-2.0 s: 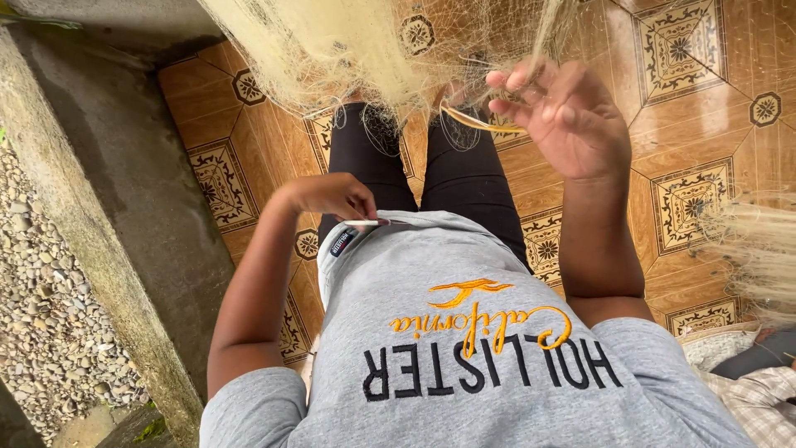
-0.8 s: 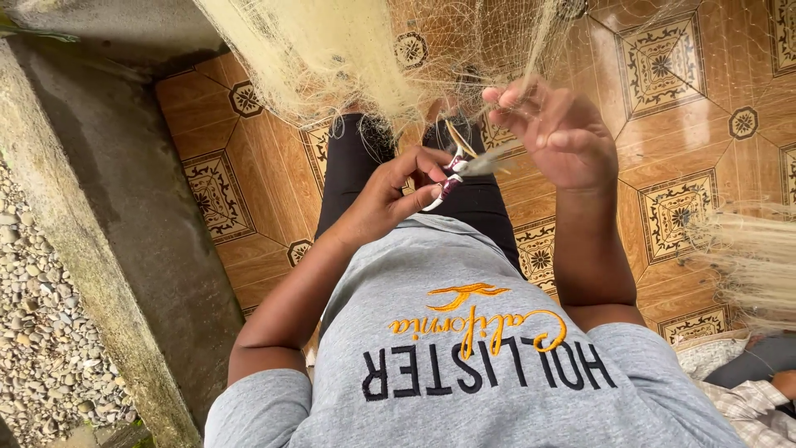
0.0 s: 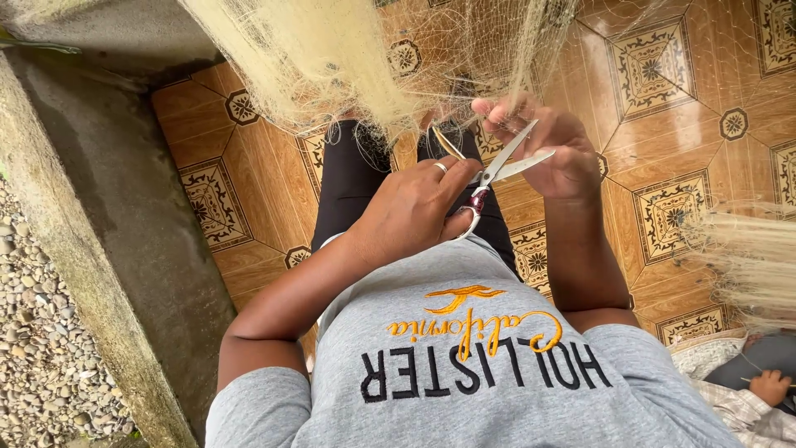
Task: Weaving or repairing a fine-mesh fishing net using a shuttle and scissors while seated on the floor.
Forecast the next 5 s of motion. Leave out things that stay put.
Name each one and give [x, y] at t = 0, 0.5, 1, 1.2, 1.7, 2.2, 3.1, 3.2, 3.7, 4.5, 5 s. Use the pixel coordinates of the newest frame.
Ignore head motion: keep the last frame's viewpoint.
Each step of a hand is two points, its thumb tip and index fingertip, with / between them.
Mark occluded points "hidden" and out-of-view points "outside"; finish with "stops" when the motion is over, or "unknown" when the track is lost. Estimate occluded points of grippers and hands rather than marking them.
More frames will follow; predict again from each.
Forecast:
scissors with white and purple handles: [486, 178] [487, 173] [486, 172] [485, 172] [486, 171] [483, 172] [487, 171] [487, 171] [486, 168] [379, 241] [405, 224]
pale fine-mesh fishing net: [336, 56] [334, 51] [334, 49] [332, 49] [331, 48] [334, 52] [338, 55] [338, 54] [337, 53] [351, 81] [327, 44]
left hand: [471, 207]/[475, 169] [462, 201]/[471, 168] [458, 198]/[473, 164] [460, 199]/[473, 167] [462, 199]/[474, 165] [455, 198]/[475, 161] [462, 197]/[480, 160] [462, 198]/[480, 161] [460, 194]/[478, 160] [385, 234]/[376, 242] [408, 227]/[412, 213]
right hand: [539, 158]/[532, 157] [538, 152]/[539, 150] [535, 157]/[534, 153] [534, 157]/[534, 152] [531, 157]/[530, 152] [531, 158]/[532, 156] [531, 159]/[533, 156] [531, 161]/[533, 158] [530, 160]/[529, 158] [545, 141]/[552, 143] [534, 136]/[536, 137]

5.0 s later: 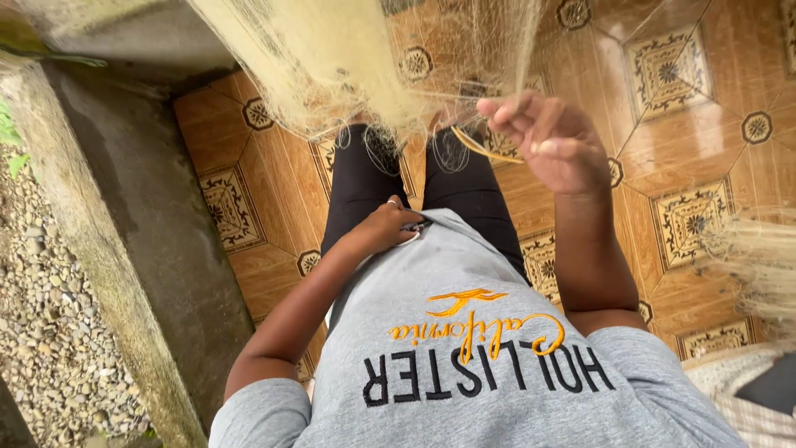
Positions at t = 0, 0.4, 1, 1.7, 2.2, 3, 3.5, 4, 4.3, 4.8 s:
scissors with white and purple handles: [413, 231] hidden hidden hidden hidden [379, 247] stops
yellow netting shuttle: [481, 151] [481, 151] [481, 151] [466, 163] [393, 203] [356, 122] [307, 121] [352, 185] [354, 211] [364, 235]
pale fine-mesh fishing net: [338, 60] [323, 34] [322, 46] [332, 60] [321, 52] [334, 72] [350, 76] [350, 75] [345, 81] [330, 75]
left hand: [415, 234]/[420, 220] [405, 236]/[410, 218] [403, 239]/[410, 228] [468, 173]/[473, 148] [426, 194]/[421, 183] [391, 123]/[396, 120] [357, 119]/[360, 121] [401, 166]/[399, 142] [415, 180]/[413, 169] [416, 209]/[418, 205]
right hand: [539, 147]/[540, 148] [531, 147]/[534, 149] [518, 143]/[518, 146] [519, 145]/[517, 149] [494, 142]/[487, 104] [537, 117]/[550, 109] [584, 53]/[600, 47] [545, 65]/[565, 70] [433, 188]/[429, 182] [439, 123]/[395, 110]

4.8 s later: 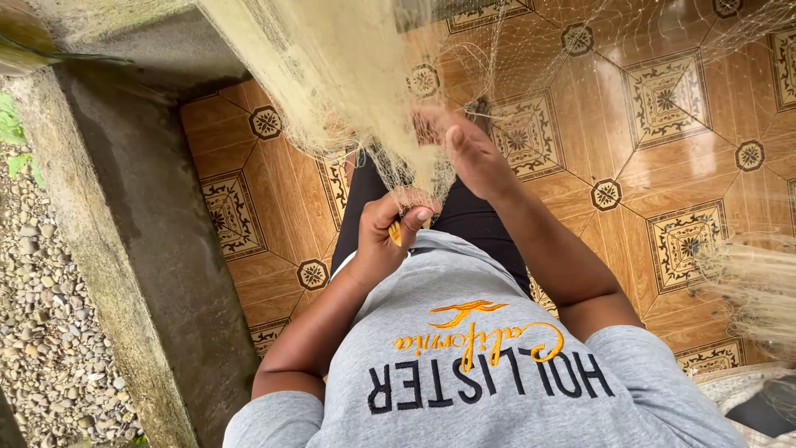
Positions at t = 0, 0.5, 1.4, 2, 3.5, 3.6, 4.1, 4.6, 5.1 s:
yellow netting shuttle: [396, 233] [395, 225] [338, 137] [395, 167] [364, 174] [368, 175] [377, 179] [358, 197] [360, 200]
pale fine-mesh fishing net: [348, 77] [346, 77] [370, 75] [356, 70] [339, 76] [342, 77] [365, 74] [375, 72] [362, 67]
left hand: [430, 212]/[431, 208] [434, 199]/[435, 196] [363, 113]/[377, 110] [419, 176]/[415, 108] [386, 161]/[387, 154] [389, 161]/[392, 157] [398, 161]/[402, 161] [374, 177]/[380, 145] [375, 178]/[380, 154]
right hand: [455, 127]/[410, 114] [432, 195]/[430, 180] [622, 49]/[621, 55] [471, 153]/[471, 148] [699, 60]/[692, 72] [704, 68]/[692, 81] [709, 92]/[704, 101] [695, 111]/[694, 121] [685, 113]/[685, 122]

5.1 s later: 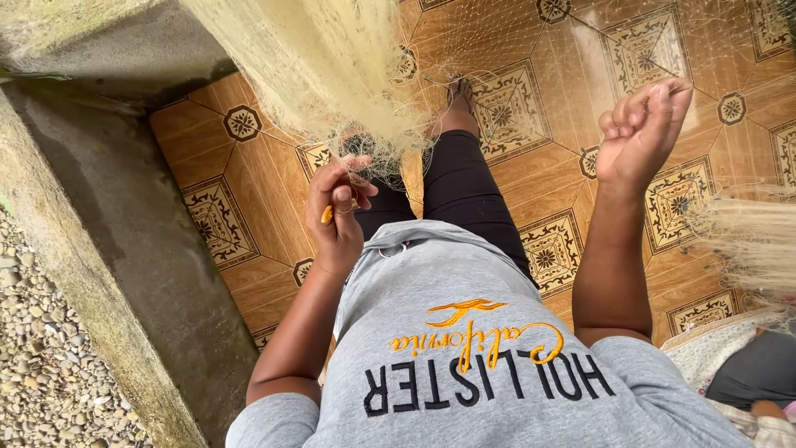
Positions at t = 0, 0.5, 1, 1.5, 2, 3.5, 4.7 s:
yellow netting shuttle: [327, 215] [329, 215] [330, 212] [335, 204] [372, 197] [326, 116] [333, 92]
pale fine-mesh fishing net: [326, 68] [290, 54] [290, 51] [297, 23] [286, 25] [274, 27] [284, 23]
left hand: [346, 187]/[350, 161] [346, 189]/[355, 169] [341, 185]/[349, 166] [346, 179]/[358, 165] [395, 189]/[386, 153] [343, 111]/[341, 103] [350, 90]/[343, 81]
right hand: [659, 86]/[660, 96] [640, 93]/[644, 99] [624, 99]/[624, 102] [607, 107]/[607, 107] [542, 138]/[540, 127] [419, 195]/[409, 168] [430, 142]/[442, 97]

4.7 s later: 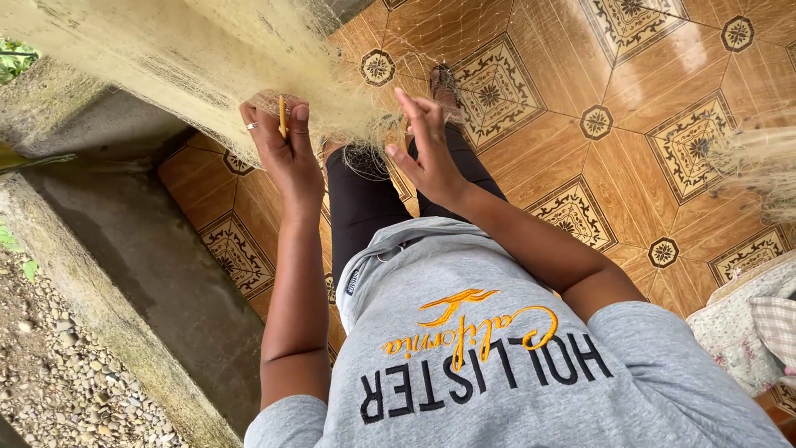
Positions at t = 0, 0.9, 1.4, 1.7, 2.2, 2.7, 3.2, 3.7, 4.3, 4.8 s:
yellow netting shuttle: [282, 117] [315, 95] [324, 96] [324, 95] [325, 90] [328, 87] [332, 86] [330, 85] [336, 86] [334, 93]
pale fine-mesh fishing net: [218, 62] [212, 96] [233, 100] [234, 103] [249, 102] [255, 107] stops
left hand: [298, 111]/[290, 104] [337, 93]/[278, 80] [344, 94]/[287, 78] [344, 93]/[286, 77] [343, 91]/[289, 68] [348, 89]/[287, 73] [352, 89]/[293, 72] [350, 88]/[292, 69] [349, 88]/[304, 62] [354, 92]/[294, 70]
right hand: [387, 144]/[389, 99] [378, 155]/[374, 113] [410, 97]/[398, 62] [401, 95]/[390, 83] [413, 103]/[407, 93] [434, 74]/[425, 63] [407, 75]/[401, 37] [411, 82]/[408, 78] [429, 72]/[427, 65] [424, 74]/[422, 66]

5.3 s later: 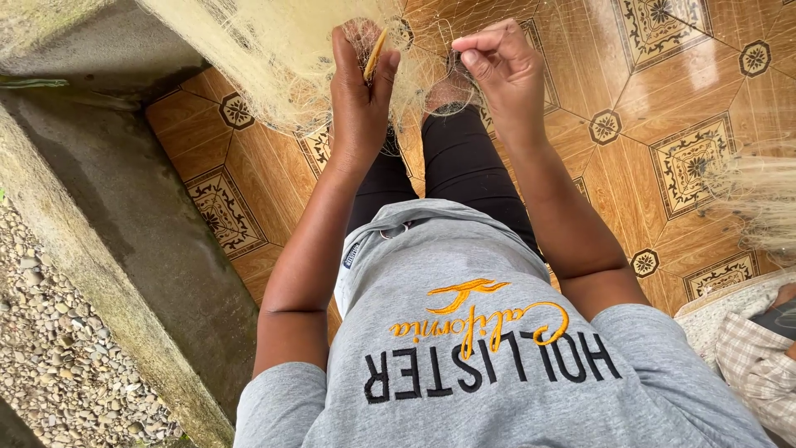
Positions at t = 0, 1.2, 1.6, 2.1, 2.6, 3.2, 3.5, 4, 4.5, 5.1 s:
yellow netting shuttle: [374, 55] [365, 65] [366, 64] [370, 65] [354, 56] [332, 43] [344, 50] [347, 33] [357, 28] [341, 39]
pale fine-mesh fishing net: [289, 52] [236, 3] outside outside outside outside [242, 28] [260, 53] [275, 64] [280, 77]
left hand: [394, 58]/[340, 28] [383, 67]/[350, 45] [382, 65]/[352, 47] [387, 63]/[364, 48] [371, 57]/[343, 33] [357, 50]/[292, 18] [365, 46]/[338, 17] [373, 39]/outside [383, 27]/outside [370, 29]/[356, 4]
right hand: [462, 55]/[459, 48] [425, 72]/[420, 66] [422, 72]/[418, 66] [415, 75]/[410, 70] [427, 66]/[415, 62] [390, 79]/[391, 33] [421, 57]/[424, 14] [451, 55]/[447, 45] [489, 30]/[489, 0] [499, 15]/[488, 3]

